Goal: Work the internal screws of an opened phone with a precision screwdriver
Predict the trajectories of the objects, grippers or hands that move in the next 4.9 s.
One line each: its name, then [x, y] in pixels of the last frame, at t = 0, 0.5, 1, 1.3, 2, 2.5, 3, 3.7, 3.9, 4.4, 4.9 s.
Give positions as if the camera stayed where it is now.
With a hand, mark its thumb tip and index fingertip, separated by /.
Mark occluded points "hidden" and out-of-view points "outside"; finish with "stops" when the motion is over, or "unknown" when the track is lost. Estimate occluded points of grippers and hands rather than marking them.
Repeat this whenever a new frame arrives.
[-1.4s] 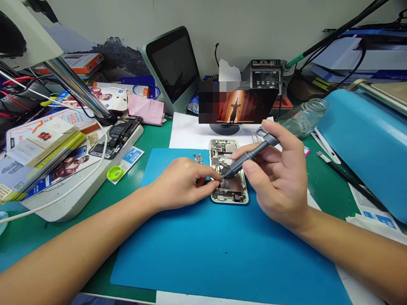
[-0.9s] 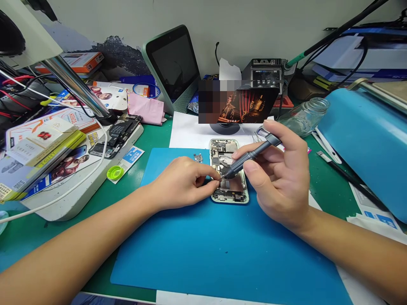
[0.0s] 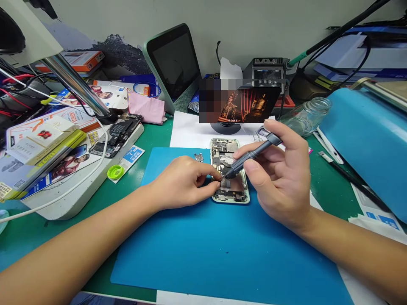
dark gray precision screwdriver: [250, 156] [250, 156] [251, 156] [250, 156] [246, 176] [245, 174] [244, 173] [242, 174] [241, 174] [237, 180] [244, 179]
left hand: [216, 183]/[222, 185] [215, 183]/[221, 185] [216, 184]/[220, 185] [213, 184]/[220, 184] [215, 187]/[219, 189] stops
right hand: [245, 163]/[264, 123] [246, 163]/[264, 123] [245, 162]/[263, 123] [245, 163]/[262, 123] [241, 181]/[256, 147] [241, 179]/[253, 146] [240, 179]/[250, 146] [237, 182]/[249, 152] [237, 183]/[249, 153] [242, 185]/[240, 160] [242, 183]/[245, 165]

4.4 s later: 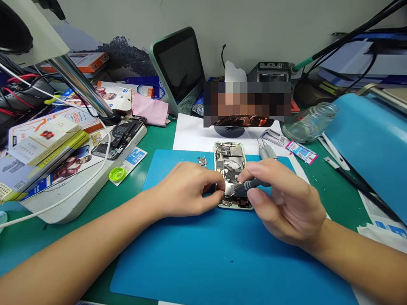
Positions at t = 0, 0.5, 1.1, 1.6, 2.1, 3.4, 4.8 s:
right hand: [250, 191]/[252, 167] [250, 189]/[257, 173] [262, 188]/[252, 173] [255, 186]/[249, 170] [253, 186]/[244, 171] [245, 188]/[243, 174] [242, 192]/[243, 171]

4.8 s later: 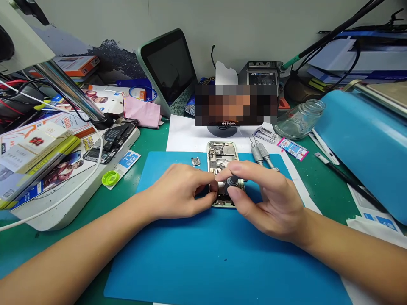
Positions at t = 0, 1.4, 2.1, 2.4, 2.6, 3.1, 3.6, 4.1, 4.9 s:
dark gray precision screwdriver: [231, 182] [251, 163] [241, 195] [241, 192] [240, 191] [246, 172] [245, 172] [243, 171] [247, 174]
left hand: [211, 194]/[212, 198] [210, 192]/[217, 188] [214, 195]/[212, 196] [213, 195]/[211, 197] [214, 195]/[212, 195] [208, 196]/[214, 198] [206, 198]/[220, 203] stops
right hand: [231, 191]/[227, 170] [244, 172]/[271, 130] [236, 202]/[247, 180] [235, 201]/[244, 179] [234, 198]/[243, 178] [237, 181]/[256, 149] [236, 179]/[250, 148] [234, 180]/[246, 149] [241, 182]/[257, 154]

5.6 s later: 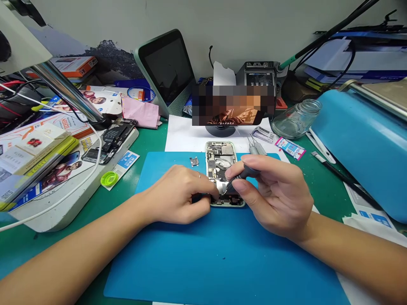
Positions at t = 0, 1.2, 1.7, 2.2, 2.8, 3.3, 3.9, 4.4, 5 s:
dark gray precision screwdriver: [242, 175] [237, 181] [236, 180] [237, 178] [252, 173] [251, 171] [254, 167] [254, 168] [250, 165]
left hand: [205, 199]/[217, 205] [205, 198]/[211, 206] [204, 199]/[211, 207] [205, 198]/[214, 204] [217, 195]/[218, 191] [216, 190]/[219, 193] [217, 187]/[216, 190] stops
right hand: [236, 184]/[245, 159] [232, 188]/[236, 168] [233, 187]/[240, 166] [234, 183]/[244, 161] [241, 180]/[275, 157] [240, 185]/[275, 147] [237, 180]/[282, 140] [235, 181]/[278, 144] [240, 181]/[276, 140]

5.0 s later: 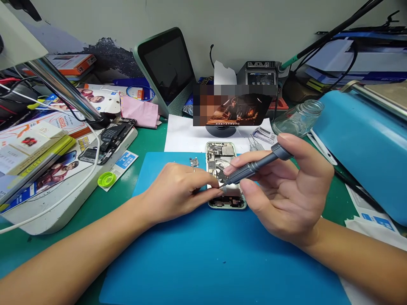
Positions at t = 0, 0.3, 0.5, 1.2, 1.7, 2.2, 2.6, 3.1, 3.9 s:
dark gray precision screwdriver: [254, 167] [254, 166] [256, 164] [257, 159] [253, 160] [248, 152] [249, 151] [247, 153] [245, 154]
left hand: [218, 189]/[216, 191] [219, 189]/[215, 190] [219, 189]/[216, 187] [200, 188]/[192, 190] [200, 192]/[192, 194] [209, 186]/[220, 175] [212, 186]/[219, 180] [214, 184]/[218, 182] [216, 185]/[218, 184]
right hand: [242, 183]/[283, 141] [238, 181]/[283, 140] [239, 180]/[285, 140] [242, 173]/[282, 134] [239, 174]/[278, 134] [240, 157]/[270, 118] [241, 157]/[268, 119] [239, 160]/[265, 120] [235, 163]/[261, 123]

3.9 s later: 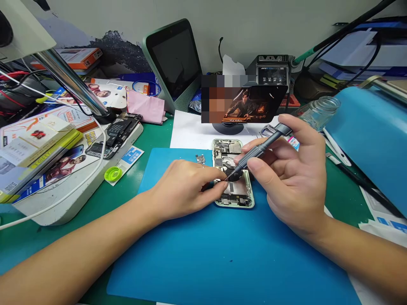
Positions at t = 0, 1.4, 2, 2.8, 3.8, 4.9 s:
dark gray precision screwdriver: [258, 152] [257, 152] [257, 152] [246, 166] [235, 172] [226, 181]
left hand: [224, 183]/[225, 182] [221, 183]/[224, 183] [215, 183]/[212, 186] [215, 194]/[196, 198] [214, 195]/[197, 200] [214, 195]/[198, 201]
right hand: [247, 161]/[277, 118] [246, 161]/[276, 119] [247, 160]/[274, 118] [238, 179]/[263, 137] [233, 187]/[245, 149] [241, 187]/[222, 168]

